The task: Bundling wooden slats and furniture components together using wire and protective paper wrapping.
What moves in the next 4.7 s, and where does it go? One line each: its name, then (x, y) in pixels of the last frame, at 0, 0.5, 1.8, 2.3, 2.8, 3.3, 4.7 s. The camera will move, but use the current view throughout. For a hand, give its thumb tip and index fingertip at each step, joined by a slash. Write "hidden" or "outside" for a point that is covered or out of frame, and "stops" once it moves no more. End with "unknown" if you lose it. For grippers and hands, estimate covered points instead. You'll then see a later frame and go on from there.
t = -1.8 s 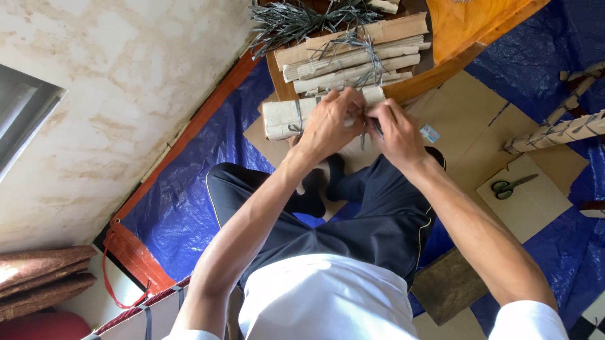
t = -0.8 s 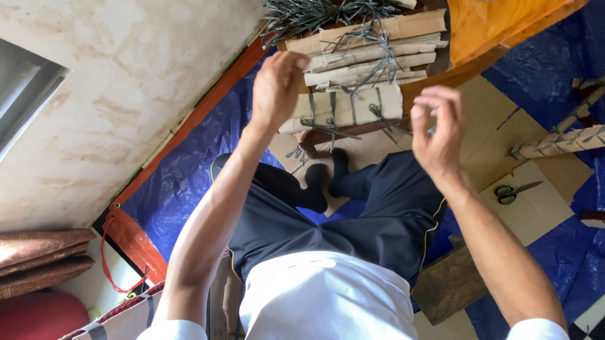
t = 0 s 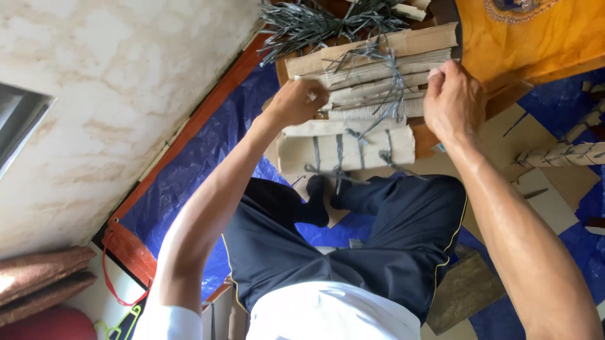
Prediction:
loose bunch of grey ties: (380, 62) (368, 59) (374, 17) (372, 33) (369, 22) outside hidden
grey tie strand: hidden hidden hidden hidden (398, 62) (414, 56) (350, 224)
left hand: (325, 97)/(326, 95) (400, 70)/(411, 64) (375, 8)/outside (379, 34)/(389, 20) (382, 33)/(393, 24) outside (311, 159)/(305, 136)
right hand: (435, 71)/(436, 77) (428, 77)/(427, 86) (400, 77)/(407, 70) (405, 76)/(407, 52) (403, 71)/(401, 72) (418, 57)/(419, 71) (357, 196)/(348, 197)

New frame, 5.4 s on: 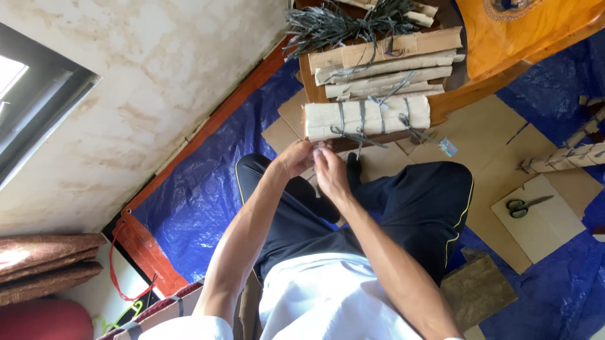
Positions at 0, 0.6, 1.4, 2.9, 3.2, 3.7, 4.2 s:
grey tie strand: (318, 147) (319, 117) (316, 137) (317, 131) (315, 132) (309, 131) (317, 133)
left hand: (321, 135)/(329, 139) (305, 87)/(311, 90) (316, 137)/(314, 131) (315, 139)/(312, 136) (310, 135)/(306, 133) (306, 135)/(300, 131) (315, 137)/(317, 130)
right hand: (317, 150)/(315, 154) (332, 153)/(322, 154) (317, 153)/(319, 153) (325, 130)/(318, 125) (323, 130)/(319, 126) (315, 131)/(314, 129) (319, 135)/(322, 134)

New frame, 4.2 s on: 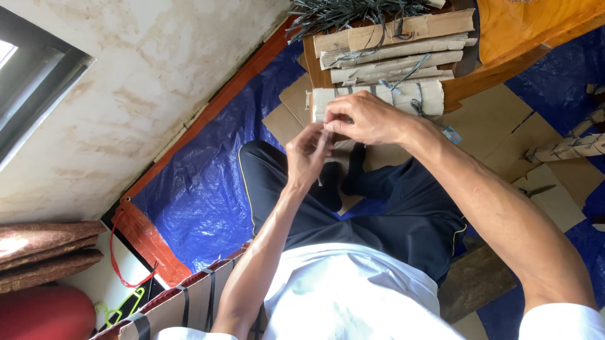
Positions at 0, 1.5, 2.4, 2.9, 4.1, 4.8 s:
grey tie strand: (326, 127) (338, 118) (340, 119) (333, 130) (331, 122) (332, 117)
left hand: (324, 131)/(326, 124) (328, 150)/(331, 148) (324, 151)/(332, 145) (317, 151)/(321, 149) (336, 129)/(326, 113) (337, 125)/(332, 116)
right hand: (330, 129)/(332, 128) (341, 101)/(346, 103) (342, 114)/(344, 112) (332, 121)/(336, 119) (336, 116)/(337, 115) (335, 116)/(341, 110)

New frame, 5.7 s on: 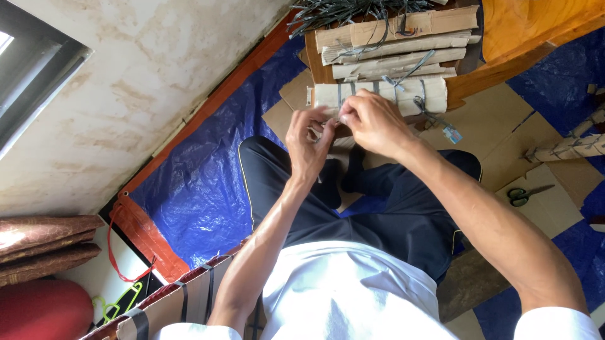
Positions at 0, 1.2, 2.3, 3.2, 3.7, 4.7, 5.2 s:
long grey tie strand: hidden hidden hidden (382, 24) (381, 2) (423, 6) (420, 13)
left hand: (334, 123)/(332, 114) (337, 128)/(332, 121) (323, 129)/(319, 128) (315, 59)/(322, 72) (315, 65)/(324, 78) outside outside
right hand: (345, 120)/(348, 121) (338, 120)/(340, 116) (402, 39)/(402, 43) (380, 9)/(393, 12) outside (426, 28)/(435, 28) (426, 27)/(435, 24)

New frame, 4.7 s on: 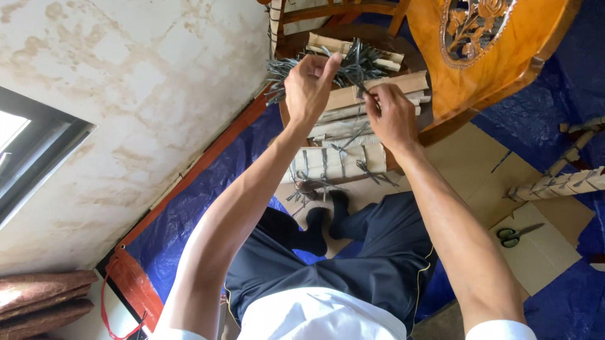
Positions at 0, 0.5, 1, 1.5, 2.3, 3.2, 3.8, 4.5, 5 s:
folded pale cardboard strip: (345, 141) (345, 141) (345, 141) (345, 141) (345, 141) (345, 141) (345, 141) (336, 131) (351, 69)
long brown cardboard strip: (357, 93) (357, 93) (357, 93) (357, 93) (357, 93) (357, 93) (355, 78) stops
narrow pale cardboard strip: (350, 111) (350, 111) (350, 111) (350, 111) (350, 111) (364, 89) (357, 69) (349, 28) (349, 28)
long grey tie strand: (359, 80) (360, 84) (341, 61) (374, 84) (430, 221) (412, 80) stops
left hand: (342, 55)/(331, 64) (342, 54)/(337, 61) outside/(300, 7) (289, 19)/(297, 27) (363, 161)/(360, 136) (318, 120)/(319, 102) (317, 93)/(318, 81) (337, 133)/(340, 132) (331, 83)/(334, 80)
right hand: (367, 96)/(374, 95) (365, 96)/(373, 94) (367, 95)/(372, 101) (382, 87)/(383, 77) (444, 209)/(430, 211) (416, 89)/(418, 89) (415, 90)/(418, 92) stops

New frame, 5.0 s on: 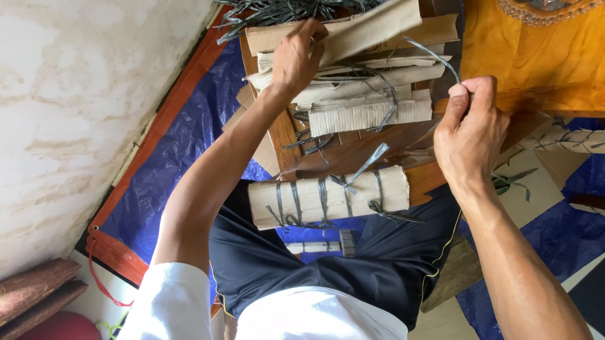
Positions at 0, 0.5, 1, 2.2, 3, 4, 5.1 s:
folded pale cardboard strip: (350, 40) (324, 66) (327, 72) stops
curled pale cardboard sheet: (364, 86) (364, 86) (369, 89) (398, 76) (446, 138) (463, 129) (454, 125)
long grey tie strand: (453, 72) (455, 72) (457, 74) (493, 57) hidden hidden hidden
left hand: (317, 41)/(321, 36) (319, 65)/(318, 58) (332, 106)/(330, 100) (349, 76)/(354, 66) (417, 135)/(424, 128) (443, 158)/(440, 124) (391, 243)/(373, 187)
right hand: (459, 90)/(462, 91) (459, 89)/(462, 91) (459, 88)/(463, 90) (492, 77)/(503, 63) (490, 140)/(478, 131) (525, 125)/(498, 124) (522, 110)/(493, 103)

